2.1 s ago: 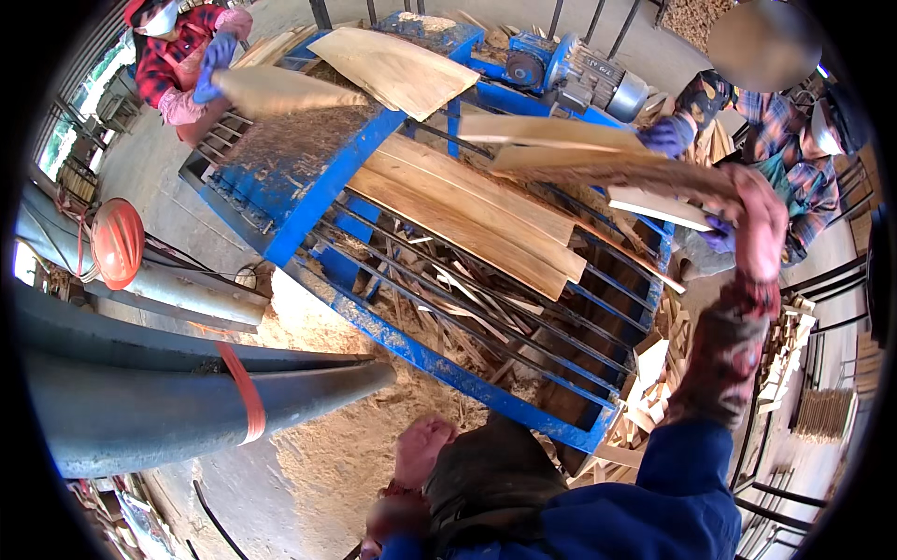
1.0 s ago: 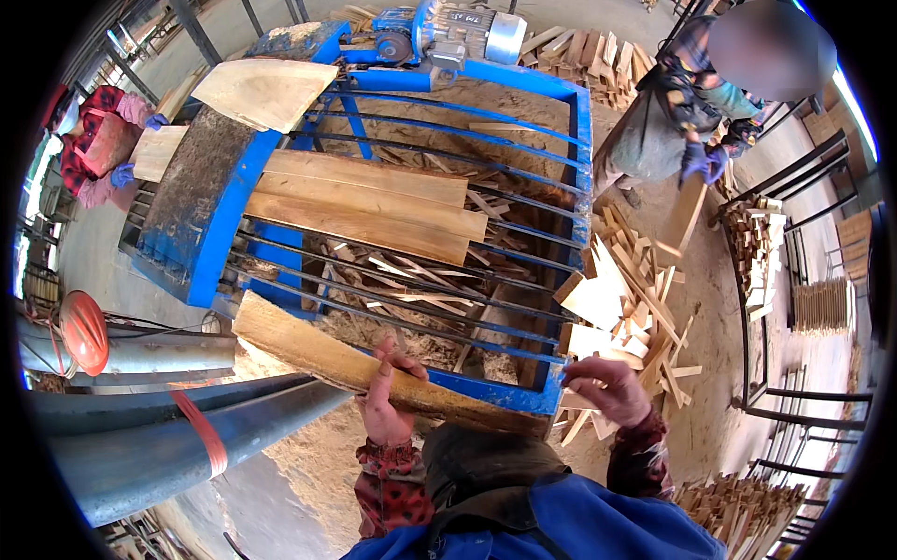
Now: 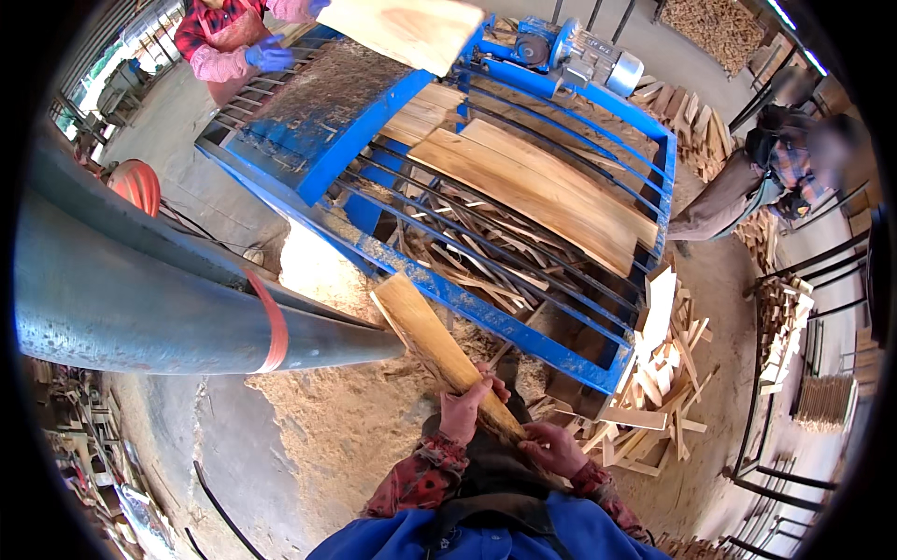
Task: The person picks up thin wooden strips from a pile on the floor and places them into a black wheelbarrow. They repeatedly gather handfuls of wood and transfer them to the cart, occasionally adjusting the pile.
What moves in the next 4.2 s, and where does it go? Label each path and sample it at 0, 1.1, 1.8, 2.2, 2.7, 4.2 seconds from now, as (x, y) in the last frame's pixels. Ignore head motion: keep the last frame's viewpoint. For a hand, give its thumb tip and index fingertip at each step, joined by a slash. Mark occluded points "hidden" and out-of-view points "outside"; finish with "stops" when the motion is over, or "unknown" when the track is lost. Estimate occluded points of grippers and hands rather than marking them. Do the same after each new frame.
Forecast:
long bark-edged wood slab: (446, 357) (469, 364) (439, 360) (418, 387) (415, 376) (400, 313)
left hand: (487, 381)/(486, 367) (504, 376)/(503, 368) (481, 374)/(478, 365) (458, 397)/(456, 389) (435, 381)/(436, 378) (411, 314)/(414, 315)
right hand: (522, 446)/(526, 428) (525, 450)/(531, 417) (512, 443)/(514, 411) (492, 457)/(492, 438) (463, 415)/(467, 415) (471, 351)/(477, 344)

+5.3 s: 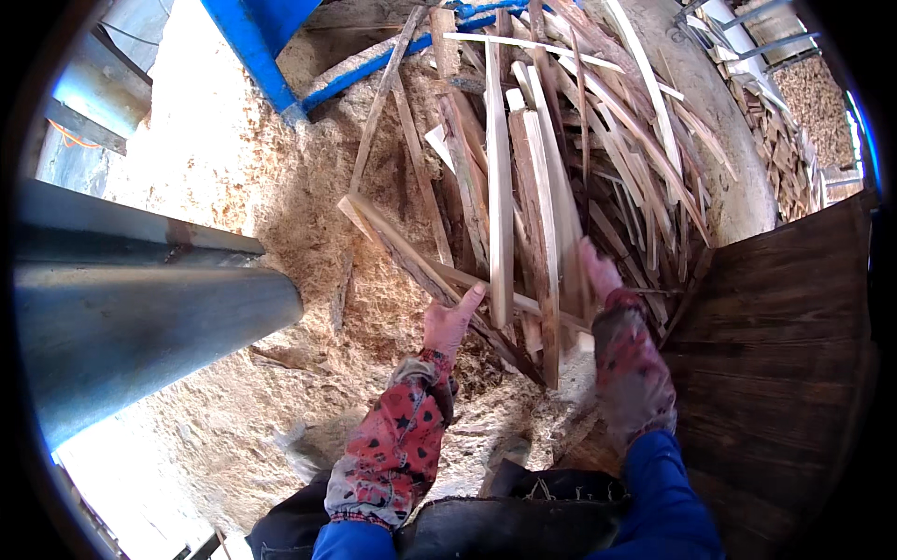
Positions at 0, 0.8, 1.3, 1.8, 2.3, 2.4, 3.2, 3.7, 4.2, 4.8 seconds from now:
long bark-edged wood slab: (435, 284) (430, 270) (438, 273) (431, 265) (423, 346) (425, 374) outside outside outside hidden
bundle of thin wooden strips: (533, 224) (524, 241) (509, 276) (502, 307) (506, 392) (506, 414) outside outside outside hidden
left hand: (480, 286)/(454, 292) (478, 290)/(475, 286) (480, 293)/(474, 284) (478, 299)/(458, 295) (479, 403)/(465, 388) (484, 432)/(469, 412) outside outside outside unknown
right hand: (582, 253)/(582, 252) (572, 262)/(549, 268) (536, 300)/(549, 297) (539, 319)/(546, 314) (543, 411)/(519, 404) (547, 434)/(524, 426) outside outside outside unknown

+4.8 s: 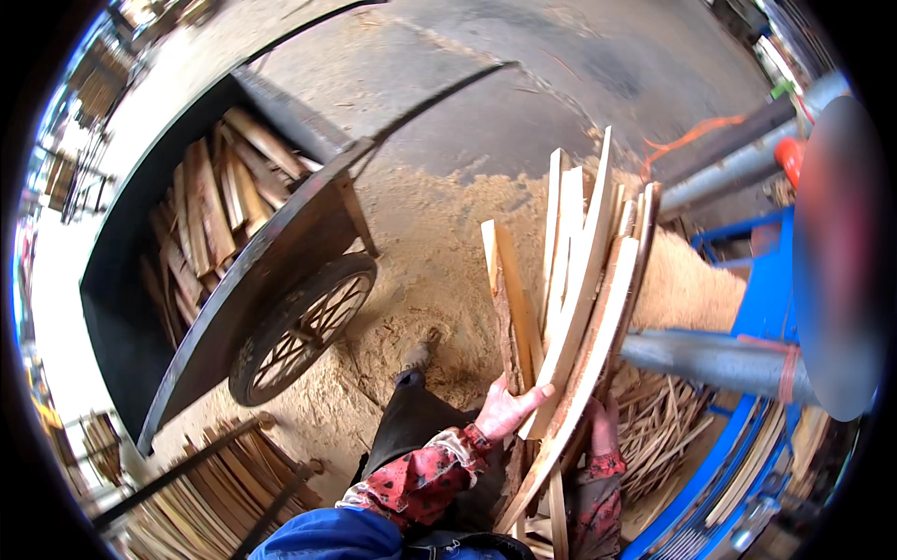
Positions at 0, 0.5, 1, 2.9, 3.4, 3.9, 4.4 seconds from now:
long bark-edged wood slab: (512, 315) (334, 276) (136, 327) hidden hidden hidden hidden
bundle of thin wooden strips: (577, 329) (509, 198) (237, 224) (164, 240) stops
narrow reddish wood offcut: (266, 144) (266, 144) (266, 144) (266, 144) (266, 144) (260, 122) (234, 74)
left hand: (551, 388)/(541, 371) (441, 415)/(431, 351) (159, 340)/(176, 322) (192, 317)/(185, 313) (185, 309)/(185, 326) (184, 318)/(178, 325) (183, 319)/(175, 324)
right hand: (588, 399)/(584, 386) (550, 364)/(559, 308) (219, 283)/(233, 263) (208, 293)/(212, 280) (219, 255)/(225, 250) (304, 168)/(312, 147) (271, 62)/(281, 54)

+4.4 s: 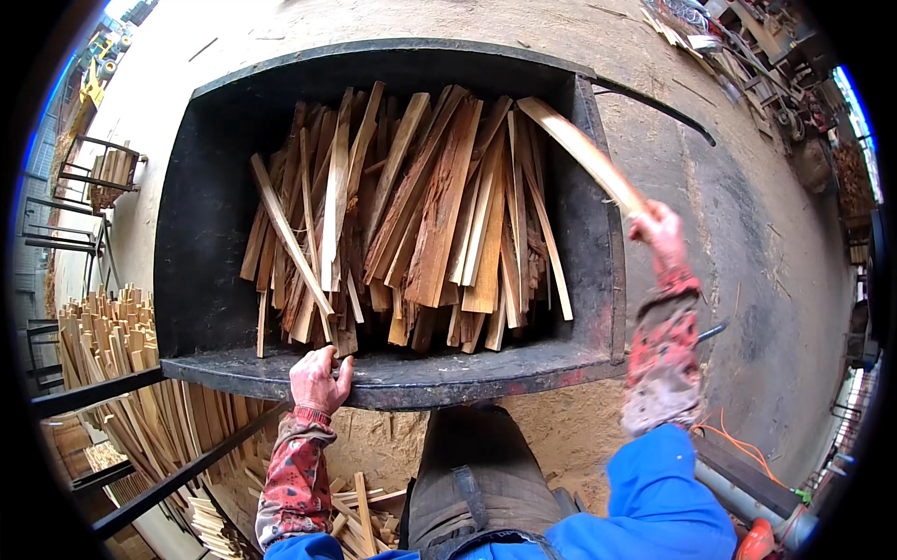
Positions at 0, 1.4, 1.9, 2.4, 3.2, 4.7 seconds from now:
narrow reddish wood offcut: (586, 157) (640, 120) (621, 115) (620, 109) stops
wide reddish bark slab: (443, 203) (443, 203) (443, 203) (444, 187) (514, 234) (629, 261)
left hand: (349, 362)/(335, 358) (350, 365)/(337, 363) (369, 354)/(355, 344) (452, 277)/(415, 245) (476, 402)/(453, 337) (439, 363)/(429, 344)
right hand: (631, 217)/(637, 202) (686, 101)/(685, 102) (663, 88)/(663, 89) (651, 86)/(653, 91) (604, 232)/(579, 219) (633, 266)/(637, 267)

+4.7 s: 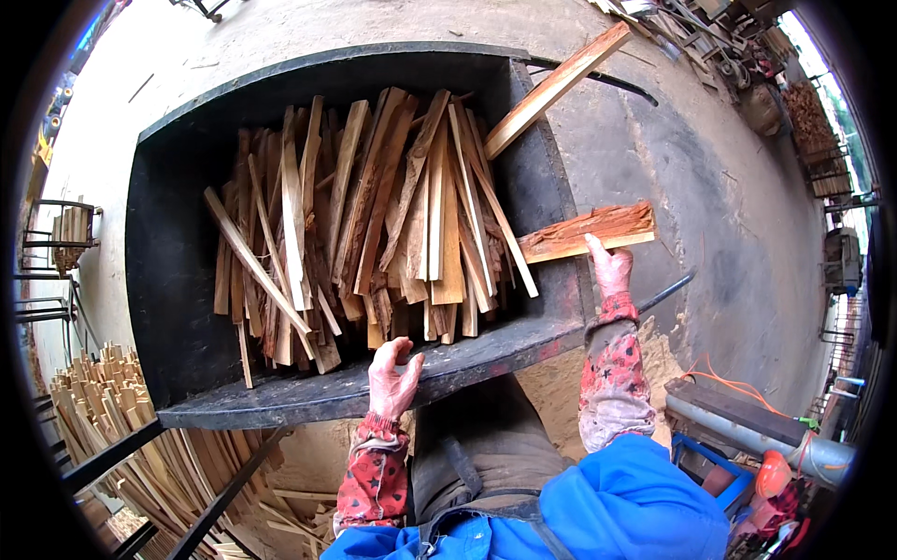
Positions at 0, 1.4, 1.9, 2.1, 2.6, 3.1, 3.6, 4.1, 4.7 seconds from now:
wide reddish bark slab: (586, 232) (554, 213) (554, 213) hidden hidden hidden hidden hidden hidden
left hand: (420, 359)/(408, 342) (418, 320)/(394, 314) (466, 316)/(444, 302) (534, 365)/(515, 347) (545, 453)/(530, 440) (539, 490)/(539, 476) outside outside outside
right hand: (590, 238)/(594, 237) (492, 451)/(492, 450) (477, 449)/(473, 450) (480, 462)/(473, 463) (505, 531)/(501, 529) outside outside outside outside

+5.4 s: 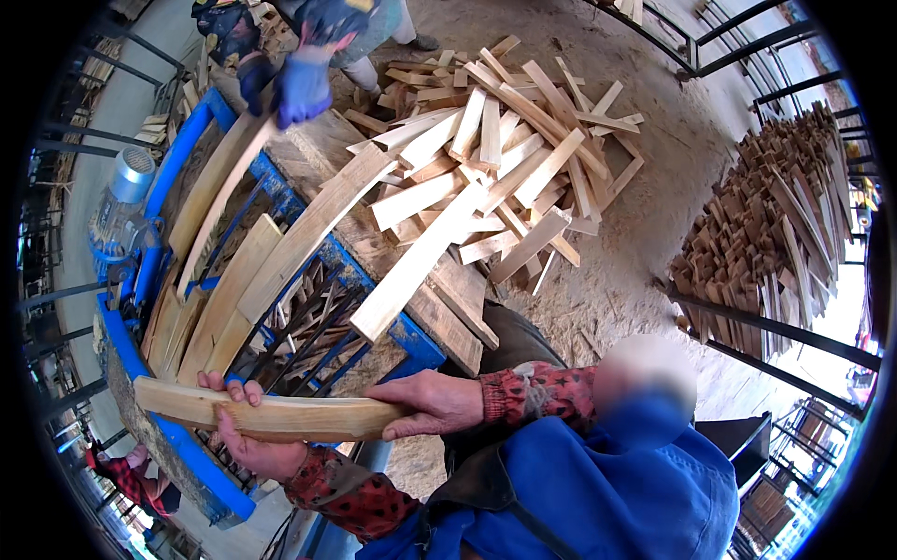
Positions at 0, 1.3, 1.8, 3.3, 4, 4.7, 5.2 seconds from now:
thick bark-backed wood strip: (273, 414) (328, 455) (321, 437) (326, 433) (330, 431) (338, 448) (357, 438)
dark bark strip: (243, 402) (243, 402) (243, 402) (241, 406) (234, 429) (304, 451) (326, 453)
left hand: (221, 409)/(206, 374) (339, 441)/(337, 432) (336, 423)/(333, 415) (337, 423)/(337, 413) (337, 422)/(336, 411) (335, 453)/(332, 424) (345, 429)/(343, 421)
right hand: (389, 434)/(371, 403) (327, 412)/(314, 401) (215, 291)/(207, 267) (280, 371)/(263, 351) (255, 402)/(265, 399) (407, 423)/(412, 420) (432, 415)/(433, 399)

